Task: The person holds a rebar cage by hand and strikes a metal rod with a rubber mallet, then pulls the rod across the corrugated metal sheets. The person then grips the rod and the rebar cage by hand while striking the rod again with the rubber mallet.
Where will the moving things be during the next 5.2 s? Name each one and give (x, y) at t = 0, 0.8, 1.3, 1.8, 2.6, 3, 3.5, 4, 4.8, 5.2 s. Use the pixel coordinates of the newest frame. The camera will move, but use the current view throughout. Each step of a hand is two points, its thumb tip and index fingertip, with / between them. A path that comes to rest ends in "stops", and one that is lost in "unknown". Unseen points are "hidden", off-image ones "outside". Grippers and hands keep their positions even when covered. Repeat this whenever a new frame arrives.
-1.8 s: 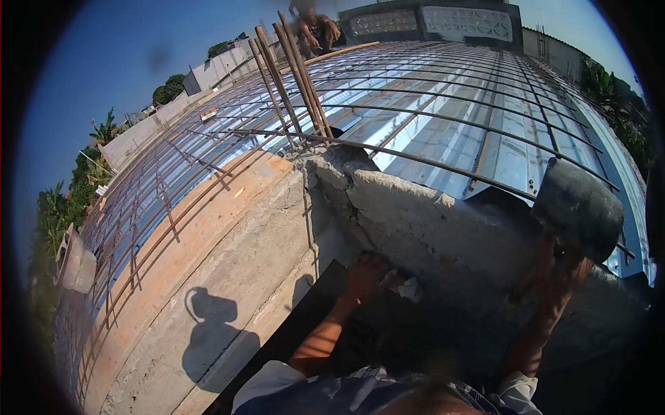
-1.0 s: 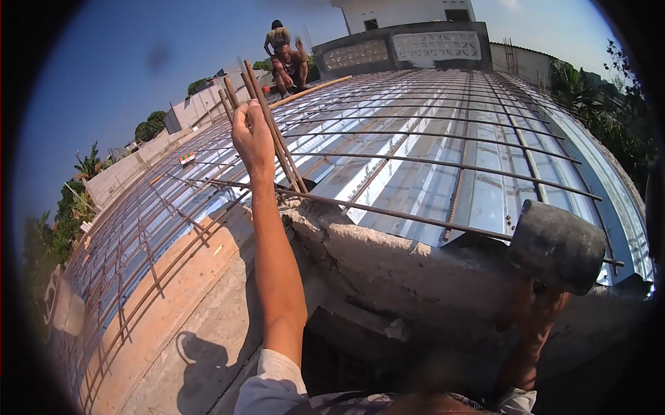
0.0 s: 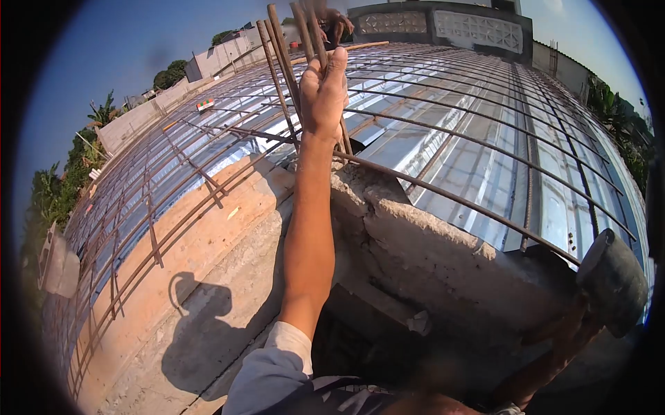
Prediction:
black rubber mallet: hidden (614, 290) (613, 285) (608, 284) stops

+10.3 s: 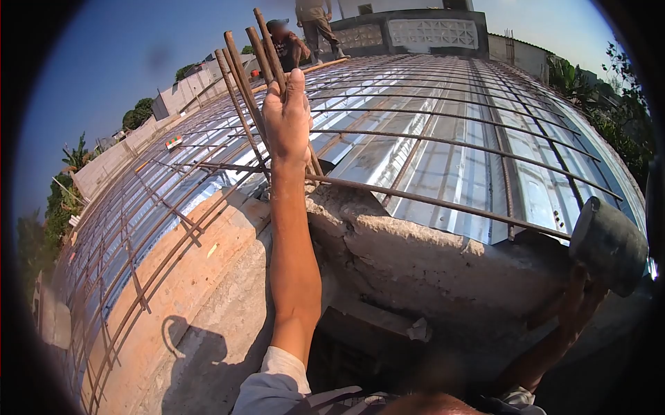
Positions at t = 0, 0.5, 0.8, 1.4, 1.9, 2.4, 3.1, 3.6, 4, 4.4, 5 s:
black rubber mallet: (608, 249) (607, 249) (607, 248) (607, 249) (605, 249) (607, 251) (611, 254) (612, 260) (617, 275) (607, 273) (623, 267)
left hand: (297, 71)/(300, 88) (298, 70)/(299, 90) (297, 70)/(297, 93) (298, 70)/(296, 93) (299, 70)/(300, 86) (292, 79)/(269, 73) (425, 193)/(407, 170) (407, 196)/(392, 182) (412, 204)/(390, 184) (412, 205)/(395, 183) (407, 196)/(393, 183)
right hand: (582, 269)/(590, 256) (581, 268)/(591, 256) (582, 267)/(591, 254) (580, 266)/(592, 255) (579, 266)/(590, 255) (581, 269)/(593, 254) (584, 270)/(596, 256) (587, 277)/(597, 266) (595, 297)/(598, 293) (591, 304)/(593, 300) (587, 286)/(594, 281)

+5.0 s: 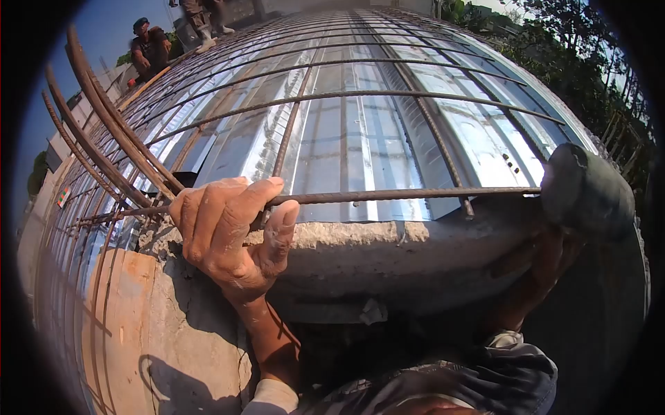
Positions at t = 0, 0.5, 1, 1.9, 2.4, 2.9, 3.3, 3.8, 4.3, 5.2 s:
black rubber mallet: (585, 197) (571, 196) (564, 191) (564, 191) (575, 200) (567, 189) (564, 192) (567, 189) (568, 189) (562, 189)
left hand: (294, 202)/(269, 185) (278, 204)/(269, 190) (275, 201)/(264, 189) (260, 196)/(253, 185) (273, 200)/(266, 186) (297, 199)/(277, 189) (296, 197)/(280, 191) (303, 202)/(277, 194) (310, 204)/(275, 191) (284, 203)/(271, 183)
right hand: (547, 222)/(554, 215) (541, 216)/(558, 198) (532, 225)/(560, 189) (538, 226)/(554, 199) (543, 217)/(552, 200) (542, 212)/(553, 197) (535, 211)/(544, 195) (538, 212)/(550, 195) (536, 211)/(552, 190) (532, 211)/(549, 192)

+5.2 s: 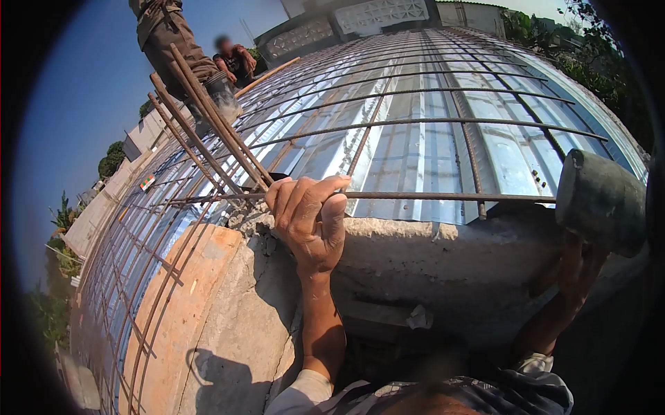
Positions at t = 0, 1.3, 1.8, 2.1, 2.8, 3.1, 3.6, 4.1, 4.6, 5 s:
right hand: (571, 229)/(589, 209) (573, 229)/(582, 216) (573, 229)/(590, 212) (573, 229)/(587, 212) (575, 228)/(582, 216) (573, 226)/(581, 213) (572, 228)/(587, 208) (576, 228)/(587, 211) (567, 225)/(575, 211) (571, 223)/(581, 208)

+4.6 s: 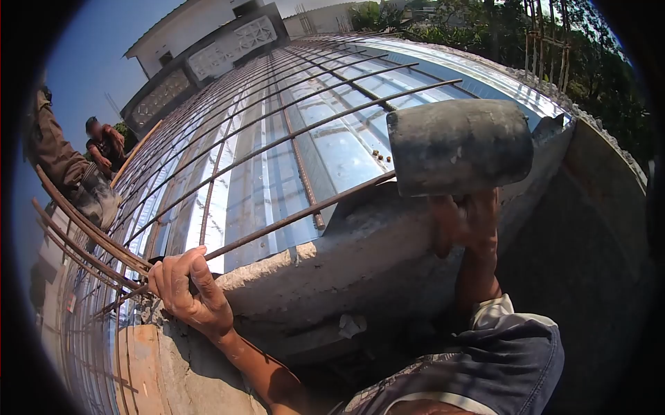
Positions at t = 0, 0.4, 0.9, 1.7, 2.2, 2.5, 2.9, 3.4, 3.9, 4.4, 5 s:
black rubber mallet: (460, 150) (473, 140) (475, 139) (473, 141) (472, 141) (471, 142) (472, 141) (473, 142) (475, 140) (472, 144) (471, 147)
left hand: (195, 259)/(199, 252) (202, 252)/(195, 247) (203, 250)/(196, 246) (204, 249)/(196, 247) (214, 252)/(199, 249) (203, 255)/(194, 246) (186, 259)/(177, 240) (187, 256)/(180, 240) (194, 256)/(184, 242) stops
right hand: (433, 184)/(434, 167) (440, 178)/(447, 158) (455, 173)/(461, 156) (455, 173)/(461, 154) (452, 175)/(455, 160) (452, 176)/(455, 162) (455, 177)/(462, 153) (451, 179)/(460, 153) (453, 176)/(462, 151) (443, 183)/(448, 164) (438, 186)/(442, 164)

